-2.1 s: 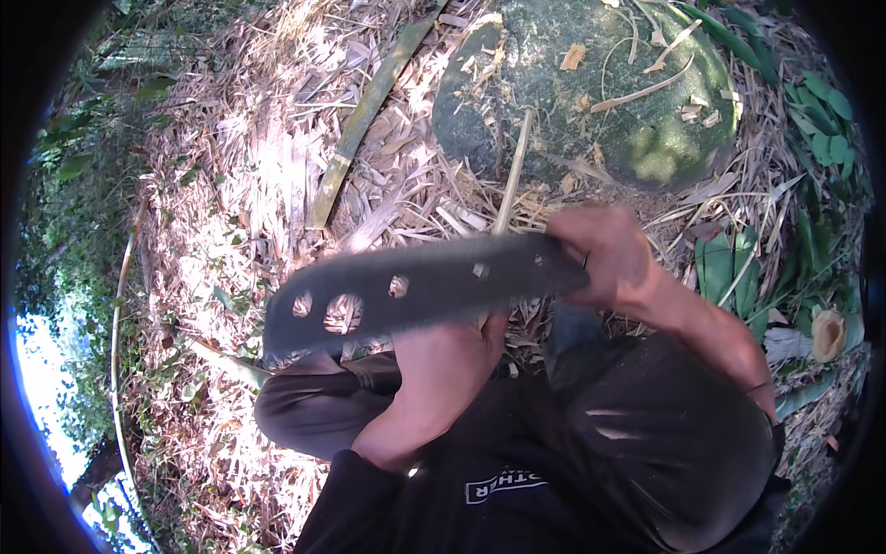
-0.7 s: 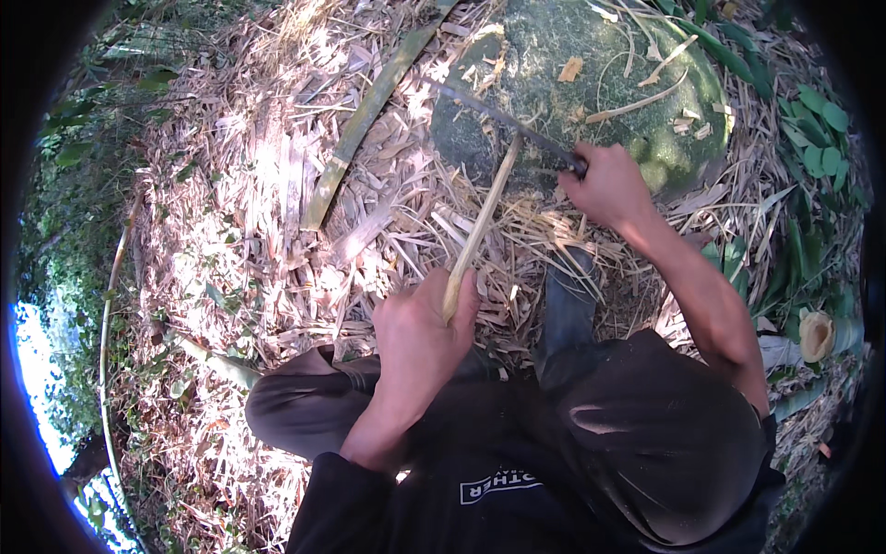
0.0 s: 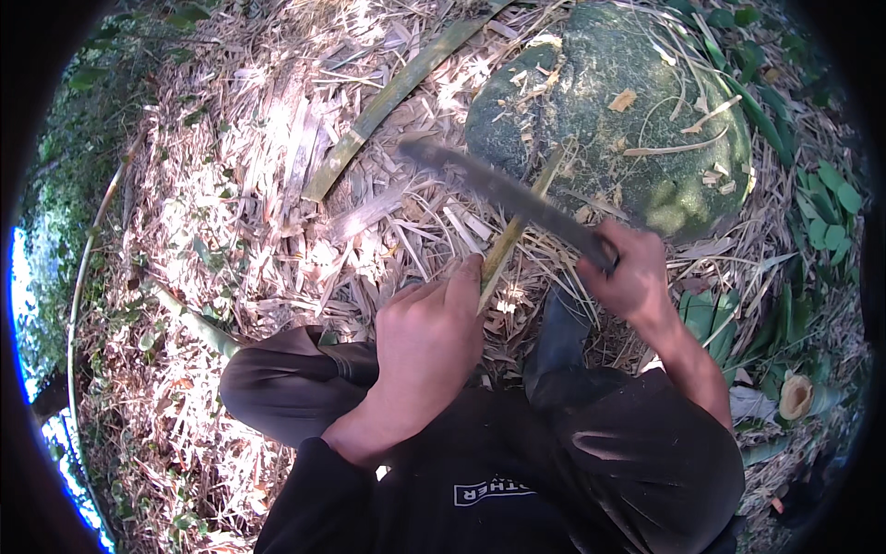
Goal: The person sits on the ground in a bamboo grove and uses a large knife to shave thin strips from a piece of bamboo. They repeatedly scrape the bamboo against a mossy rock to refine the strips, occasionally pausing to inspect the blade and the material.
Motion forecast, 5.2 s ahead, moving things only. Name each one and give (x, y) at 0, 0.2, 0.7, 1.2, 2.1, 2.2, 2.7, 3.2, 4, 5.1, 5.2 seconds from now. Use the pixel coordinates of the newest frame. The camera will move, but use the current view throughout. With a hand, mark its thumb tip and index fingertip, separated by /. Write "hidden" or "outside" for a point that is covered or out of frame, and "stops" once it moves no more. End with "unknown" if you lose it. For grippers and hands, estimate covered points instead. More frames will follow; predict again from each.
large knife with perforated blade: (533, 208) (554, 216) (574, 194) (580, 143) (566, 152) (567, 154) (604, 262) (644, 287) (644, 271) (656, 257) (659, 262)
short flat bamboo strip: (515, 229) (523, 234) (542, 238) (536, 235) (497, 224) (504, 229) (645, 199) (720, 187) (737, 157) (712, 203) (710, 201)
left hand: (482, 288)/(480, 266) (489, 300)/(485, 265) (516, 323)/(511, 296) (514, 311)/(502, 297) (443, 239)/(504, 246) (458, 245)/(516, 252) (575, 284)/(576, 286) (662, 303)/(669, 245) (672, 298)/(691, 237) (646, 318)/(664, 290) (646, 319)/(663, 288)
right hand: (585, 252)/(600, 247) (583, 258)/(595, 253) (599, 233)/(610, 231) (601, 206)/(614, 209) (592, 213)/(604, 211) (590, 215)/(603, 212) (659, 286)/(685, 285) (726, 307)/(743, 307) (735, 283)/(752, 286) (730, 291)/(747, 289) (730, 292)/(746, 288)

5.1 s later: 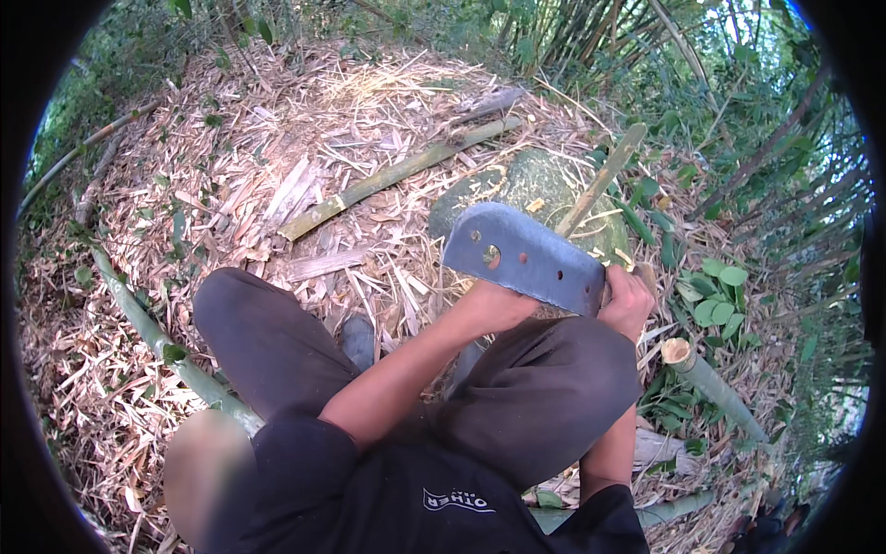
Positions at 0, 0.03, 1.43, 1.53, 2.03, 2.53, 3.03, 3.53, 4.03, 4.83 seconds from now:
large knife with perforated blade: (547, 267) (548, 270) (580, 264) (561, 268) (538, 282) (587, 267) (547, 287) (530, 309) (543, 314) (527, 230)
short flat bamboo strip: (572, 222) (572, 223) (500, 316) (503, 270) (551, 203) (511, 362) (546, 215) (512, 248) (502, 274) (480, 146)
left hand: (542, 290)/(552, 276) (542, 293)/(551, 278) (481, 356)/(472, 353) (479, 314)/(478, 320) (523, 279)/(522, 258) (468, 389)/(467, 396) (521, 277)/(527, 256) (474, 338)/(488, 313) (448, 377)/(457, 395) (467, 250)/(472, 178)
right hand: (596, 283)/(608, 281) (596, 283)/(607, 280) (584, 288)/(616, 288) (583, 287)/(612, 289) (593, 276)/(605, 276) (609, 293)/(619, 297) (599, 280)/(605, 281) (595, 278)/(602, 275) (603, 289)/(614, 283) (592, 236)/(598, 163)

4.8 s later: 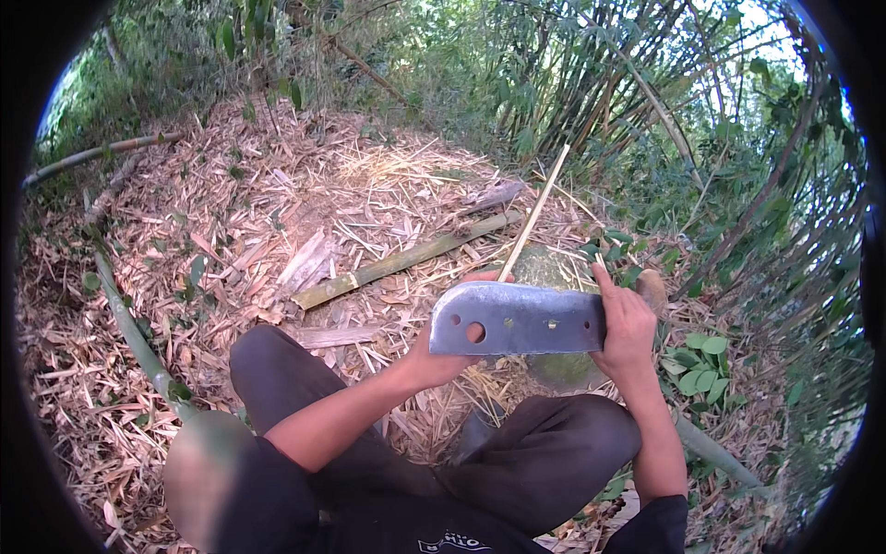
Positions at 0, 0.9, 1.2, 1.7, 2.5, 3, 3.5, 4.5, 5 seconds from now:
large knife with perforated blade: (540, 320) (497, 336) (534, 335) (679, 246) (513, 296) (595, 266) (561, 285) (536, 290) (536, 334)
short flat bamboo strip: (515, 255) (506, 279) (527, 290) (489, 297) (504, 304) (484, 291) (437, 282) (407, 282) (399, 282)
left hand: (501, 334)/(505, 279) (479, 351)/(483, 294) (492, 359)/(505, 319) (476, 340)/(493, 325) (484, 349)/(492, 336) (469, 332)/(484, 335) (434, 293)/(457, 283) (425, 285)/(425, 282) (406, 278)/(419, 272)
right hand: (591, 324)/(599, 267) (549, 315)/(544, 296) (586, 312)/(583, 293) (659, 297)/(664, 280) (548, 327)/(550, 290) (590, 298)/(583, 303) (569, 321)/(529, 325) (557, 331)/(538, 322) (555, 352)/(562, 365)

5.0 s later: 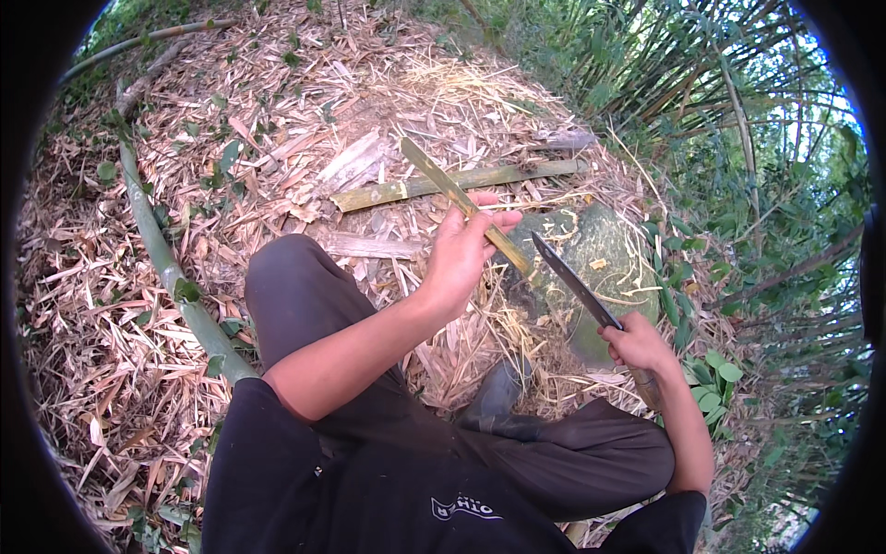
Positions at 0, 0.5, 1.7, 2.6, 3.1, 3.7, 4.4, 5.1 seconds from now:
large knife with perforated blade: (592, 305) (590, 313) (588, 327) (610, 290) (589, 299) (593, 290) (572, 286) (573, 284)
short flat bamboo strip: (472, 212) (482, 224) (491, 214) (545, 248) (578, 255) (582, 267) (585, 271) (585, 277)
left hand: (483, 210)/(498, 206) (491, 216)/(500, 207) (504, 216)/(504, 200) (545, 253)/(542, 246) (566, 253)/(562, 235) (566, 272)/(554, 261) (561, 279)/(562, 271) (561, 289)/(565, 281)
right hand: (606, 331)/(608, 346) (604, 337)/(609, 352) (597, 343)/(609, 358) (603, 301)/(593, 307) (587, 332)/(585, 324) (588, 331)/(597, 309) (574, 331)/(589, 301) (575, 326)/(587, 297)

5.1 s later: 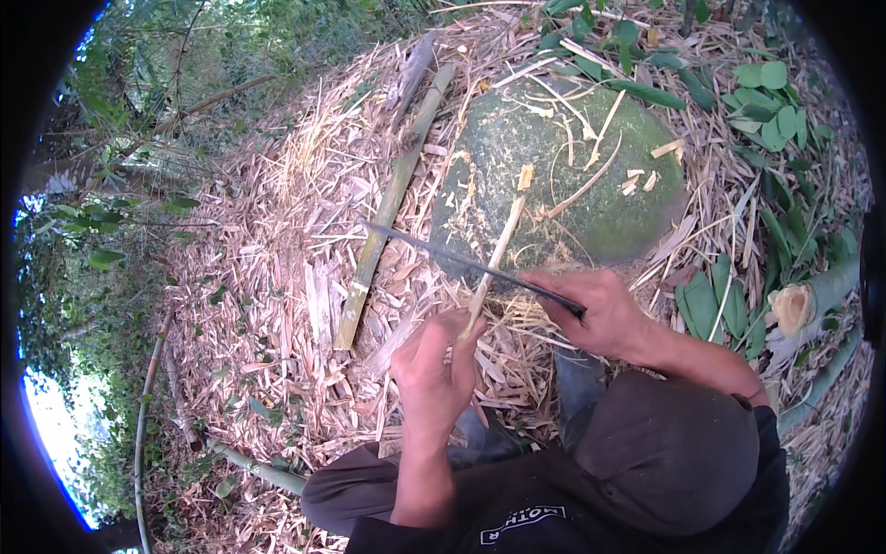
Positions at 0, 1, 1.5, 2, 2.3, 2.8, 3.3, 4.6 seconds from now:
large knife with perforated blade: (498, 274) (504, 279) (525, 229) (497, 272) (496, 257) (529, 221) (543, 222) (513, 297)
left hand: (476, 323)/(464, 318) (477, 328)/(461, 330) (465, 326)/(451, 327) (461, 320)/(447, 327) (462, 325)/(448, 329) (467, 321)/(454, 325) (470, 321)/(456, 327) (484, 326)/(470, 318)
right hand: (552, 305)/(526, 271) (560, 301)/(535, 270) (563, 268)/(542, 235) (558, 280)/(535, 245) (559, 265)/(538, 231) (572, 255)/(555, 222) (586, 264)/(571, 230) (575, 315)/(542, 275)

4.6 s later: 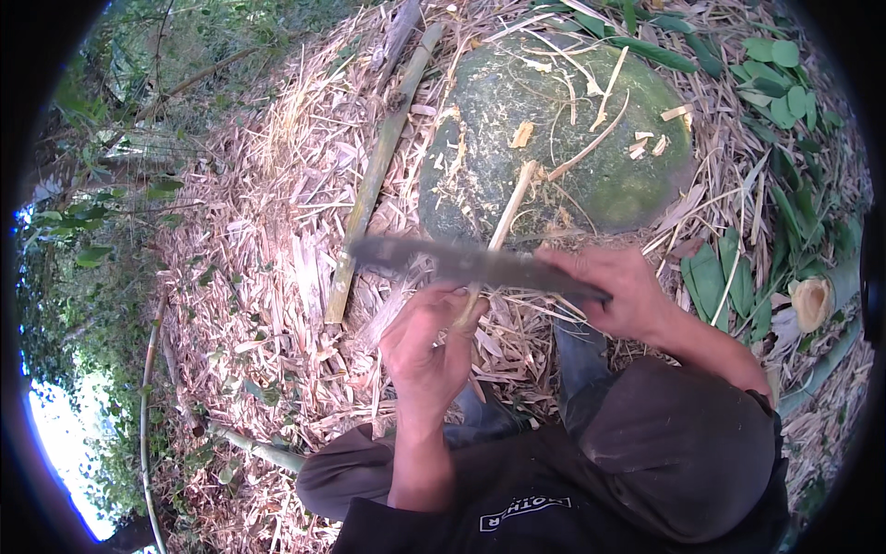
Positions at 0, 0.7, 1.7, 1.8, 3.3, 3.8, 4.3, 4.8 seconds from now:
large knife with perforated blade: (509, 270) (503, 279) (525, 280) (535, 254) (566, 207) (514, 296) (519, 309) (555, 224)
short flat bamboo strip: (496, 245) (502, 247) (509, 257) (507, 253) (498, 249) (508, 250) (496, 262) (510, 251)
left hand: (477, 305)/(461, 297) (478, 307)/(468, 307) (493, 319)/(477, 317) (494, 318)/(478, 316) (486, 305)/(467, 305) (473, 318)/(479, 303) (459, 314)/(463, 309) (495, 323)/(501, 309)
right hand: (578, 289)/(542, 246) (579, 307)/(541, 260) (587, 301)/(553, 256) (588, 294)/(556, 246) (585, 234)/(573, 204) (589, 307)/(548, 262) (584, 300)/(548, 267) (593, 261)/(570, 229)

